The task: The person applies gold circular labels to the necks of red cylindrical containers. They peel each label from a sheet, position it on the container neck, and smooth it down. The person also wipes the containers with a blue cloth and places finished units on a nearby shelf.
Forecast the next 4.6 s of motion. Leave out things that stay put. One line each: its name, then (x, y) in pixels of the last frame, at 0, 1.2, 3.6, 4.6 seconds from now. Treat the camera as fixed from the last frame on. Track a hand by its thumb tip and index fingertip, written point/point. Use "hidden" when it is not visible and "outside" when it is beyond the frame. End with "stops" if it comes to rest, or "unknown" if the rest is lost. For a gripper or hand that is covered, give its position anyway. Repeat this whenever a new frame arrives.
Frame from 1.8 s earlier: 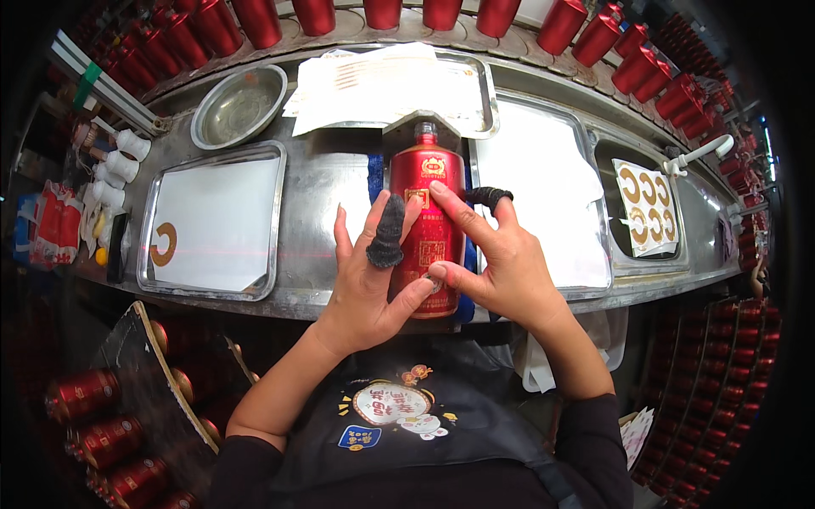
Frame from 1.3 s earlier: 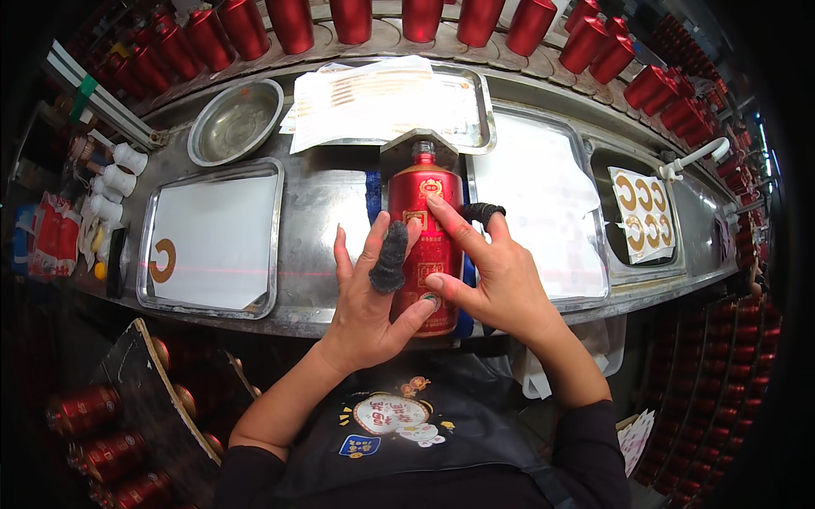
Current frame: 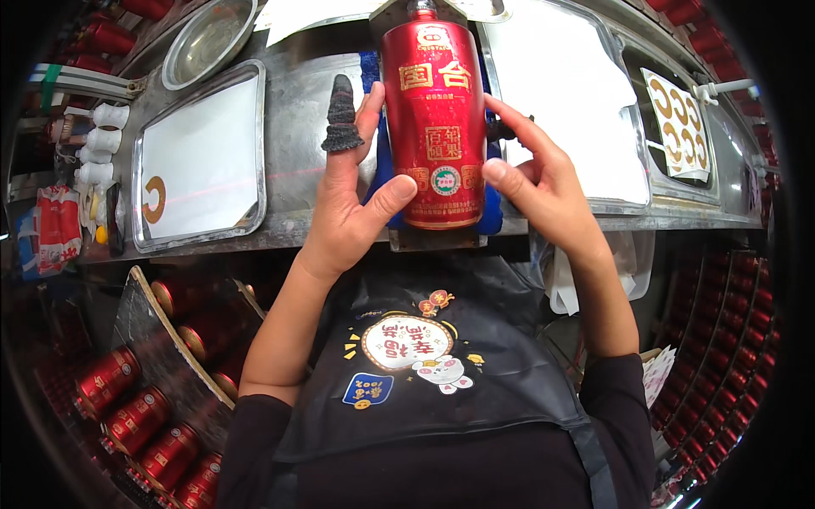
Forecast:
red bottle with gold lettering: (434, 117) (426, 116) (419, 143) (416, 129)
left hand: (415, 182)/(373, 91) (409, 187)/(366, 97) (359, 126)/(362, 88) (357, 189)/(341, 126)
right hand: (480, 157)/(487, 97) (455, 173)/(466, 101) (429, 63)/(431, 37) (432, 89)/(439, 77)

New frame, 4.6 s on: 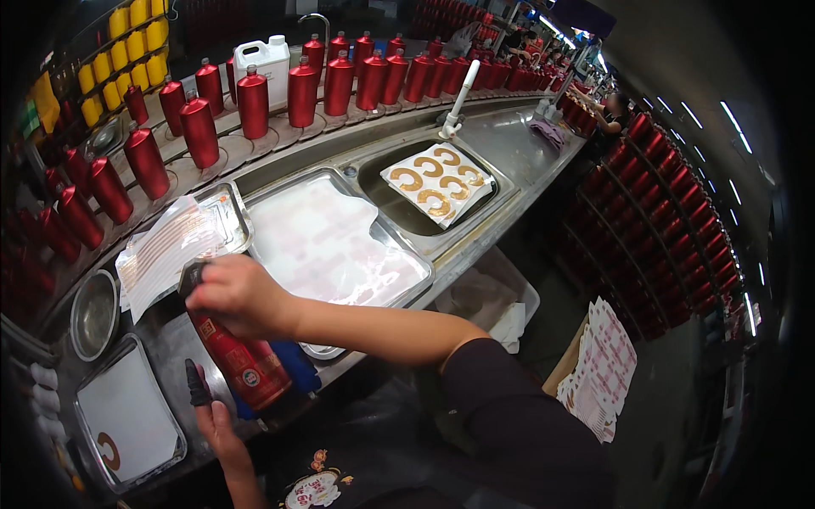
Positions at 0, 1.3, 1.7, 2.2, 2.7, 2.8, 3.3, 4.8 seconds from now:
red bottle with gold lettering: (236, 350) (227, 330) (239, 337) (236, 337) (238, 336) (238, 336) (237, 339) (247, 326)
dark blue squeegee: hidden (243, 397) (280, 418) (290, 370) (307, 353) (307, 352) (298, 332) (303, 361)
left hand: (220, 403)/(197, 368) (273, 392)/(207, 356) (292, 395)/(212, 352) (290, 394)/(215, 352) (291, 398)/(216, 351) (291, 396)/(216, 352) (290, 390)/(215, 351) (288, 387)/(260, 378)
right hand: (218, 328)/(214, 321) (263, 397)/(256, 391) (286, 409)/(262, 401) (284, 371)/(289, 359) (294, 346)/(302, 341) (295, 346)/(301, 340) (281, 334)/(287, 325) (296, 366)/(294, 351)

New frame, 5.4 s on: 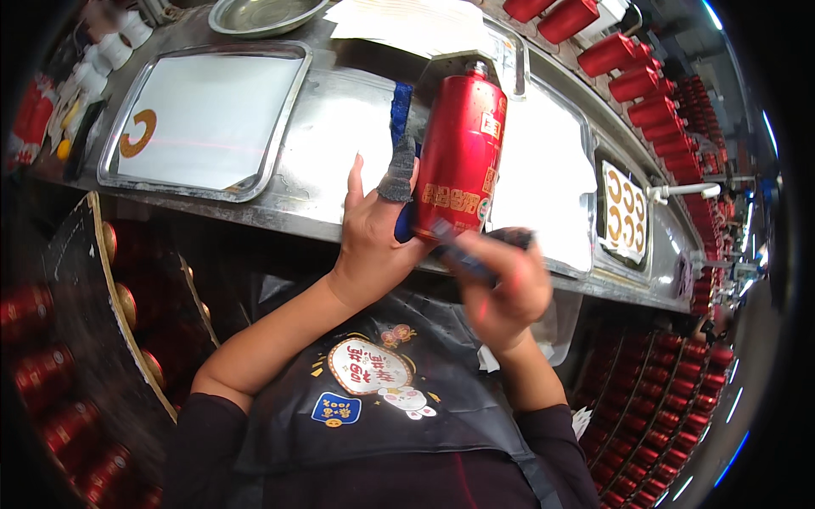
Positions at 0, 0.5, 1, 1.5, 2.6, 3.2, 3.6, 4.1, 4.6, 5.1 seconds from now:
red bottle with gold lettering: (461, 155) (452, 158) (446, 155) (444, 143) (433, 157) (461, 144) (461, 152) (210, 472) outside outside
dark blue squeegee: (463, 257) (496, 119) (499, 179) (437, 220) (508, 221) hidden hidden hidden hidden hidden
left hand: (441, 227)/(429, 168) (436, 233)/(424, 161) (420, 235)/(412, 169) (439, 241)/(439, 153) (437, 250)/(425, 158) (472, 59)/(448, 66) (445, 65)/(419, 50) outside outside outside
right hand: (466, 257)/(468, 235) (485, 155)/(494, 144) (496, 194)/(502, 186) (468, 179)/(471, 173) (509, 211)/(511, 216) (510, 234)/(519, 201) (442, 253)/(495, 162) (323, 258)/(218, 222) (286, 257)/(199, 210) (323, 250)/(249, 198)

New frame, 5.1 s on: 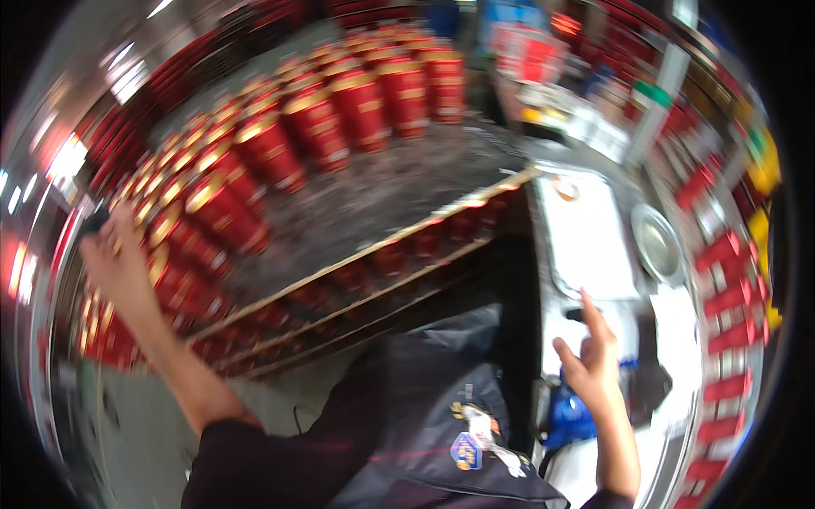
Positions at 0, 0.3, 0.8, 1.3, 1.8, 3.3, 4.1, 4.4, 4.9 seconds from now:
plain red bottle: hidden hidden (729, 290) (707, 286) (639, 288) (631, 329) stops
dark blue squeegee: hidden hidden outside (528, 508) (564, 435) (526, 476) hidden hidden outside
blue cloth: (570, 414) (557, 402) (574, 402) (574, 402) (579, 392) (590, 405) stops
blank white sheet: (615, 479) (615, 479) (615, 479) (615, 479) (615, 479) (605, 487) hidden hidden outside
left hand: (127, 210)/(117, 223) (528, 186)/(526, 174) (740, 296)/(743, 254) (719, 246)/(713, 261) (661, 237)/(659, 247) (628, 266)/(643, 264) (644, 262)/(668, 271) (646, 352)/(689, 340) (592, 508)/(607, 507)
right hand: (556, 345)/(581, 290) (581, 391)/(605, 354) outside (565, 493)/(578, 482) (604, 406)/(617, 394) (572, 454)/(570, 458) unknown

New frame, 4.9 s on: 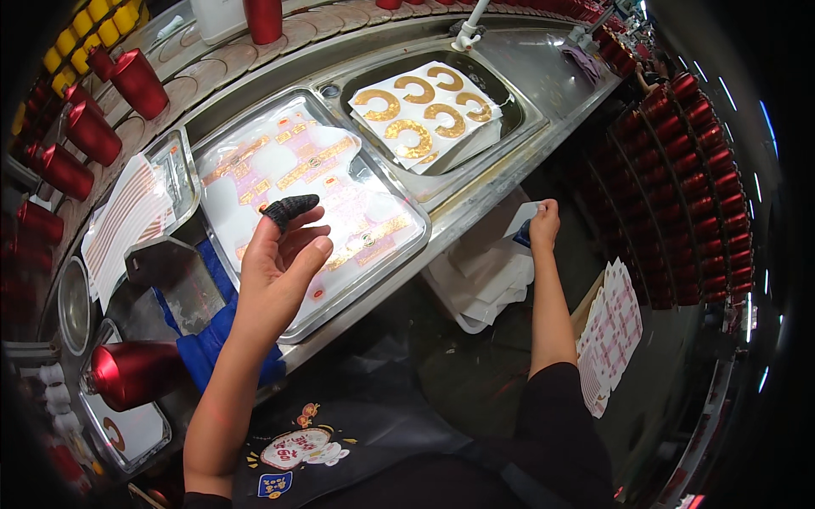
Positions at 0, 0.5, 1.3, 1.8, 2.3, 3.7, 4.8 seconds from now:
dark blue squeegee: (523, 234) (527, 138) (512, 121) (504, 118) (512, 126) (567, 249) (560, 186)
blank white sheet: (499, 248) (488, 263) stops
stack of gold ring decal sheets: (424, 112) (424, 112) (421, 112) (419, 111) (425, 111) (512, 169) (471, 115)
left hand: (320, 244)/(311, 202) (396, 134)/(363, 132) (405, 116)/(366, 126) (396, 120)/(366, 129) (384, 121)/(363, 129) (460, 133)/(461, 138) (405, 80)/(384, 48)
right hand: (542, 206)/(542, 204) (513, 96)/(518, 102) (479, 102)/(486, 112) (480, 106)/(483, 110) (493, 106)/(493, 108) (570, 215)/(562, 216) (549, 150)/(540, 150)

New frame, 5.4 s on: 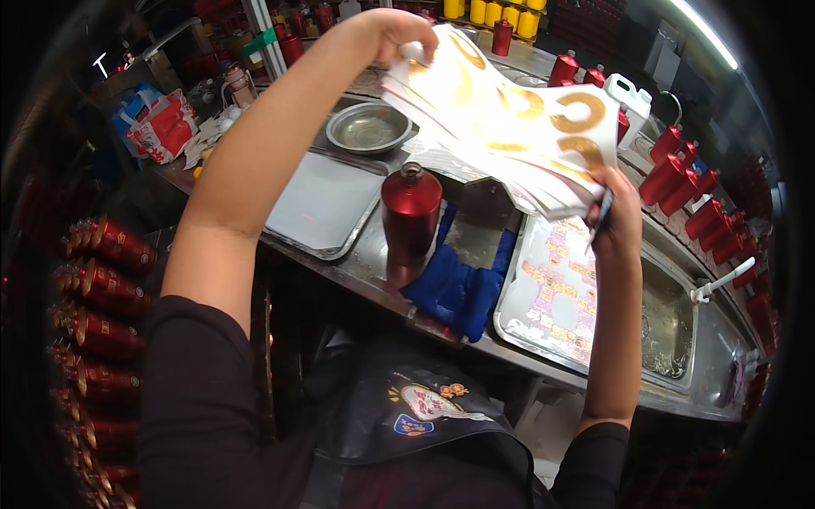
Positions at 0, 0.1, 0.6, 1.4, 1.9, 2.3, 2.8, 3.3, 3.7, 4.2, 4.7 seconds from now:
dark blue squeegee: (600, 216) (558, 174) (350, 187) (372, 227) (369, 260) (366, 262) (363, 265) (357, 236) (351, 200) (460, 9) (602, 57)
stack of gold ring decal sheets: (507, 125) (442, 106) (304, 148) (327, 179) (340, 179) (339, 181) (338, 175) (345, 184) (296, 147) (332, 196) (327, 197)
white sheet with one gold ring decal: (318, 201) (318, 201) (318, 201) (318, 201) (318, 201) (318, 201) (291, 225) (266, 218) (264, 192) (383, 38) (484, 61)
left hand: (432, 59)/(432, 52) (374, 54)/(373, 47) (278, 119)/(285, 115) (292, 166)/(298, 160) (299, 148)/(300, 151) (294, 148)/(295, 150) (294, 144)/(295, 146) (297, 142)/(299, 141) (272, 172)/(273, 175) (269, 193)/(270, 183) (260, 195)/(259, 194)
right hand: (600, 167)/(596, 171) (551, 128)/(547, 133) (357, 139)/(362, 146) (370, 194)/(373, 195) (341, 234)/(355, 222) (353, 244)/(350, 233) (343, 227)/(347, 223) (340, 242)/(343, 242) (329, 143)/(332, 143) outside (590, 2)/(596, 11)

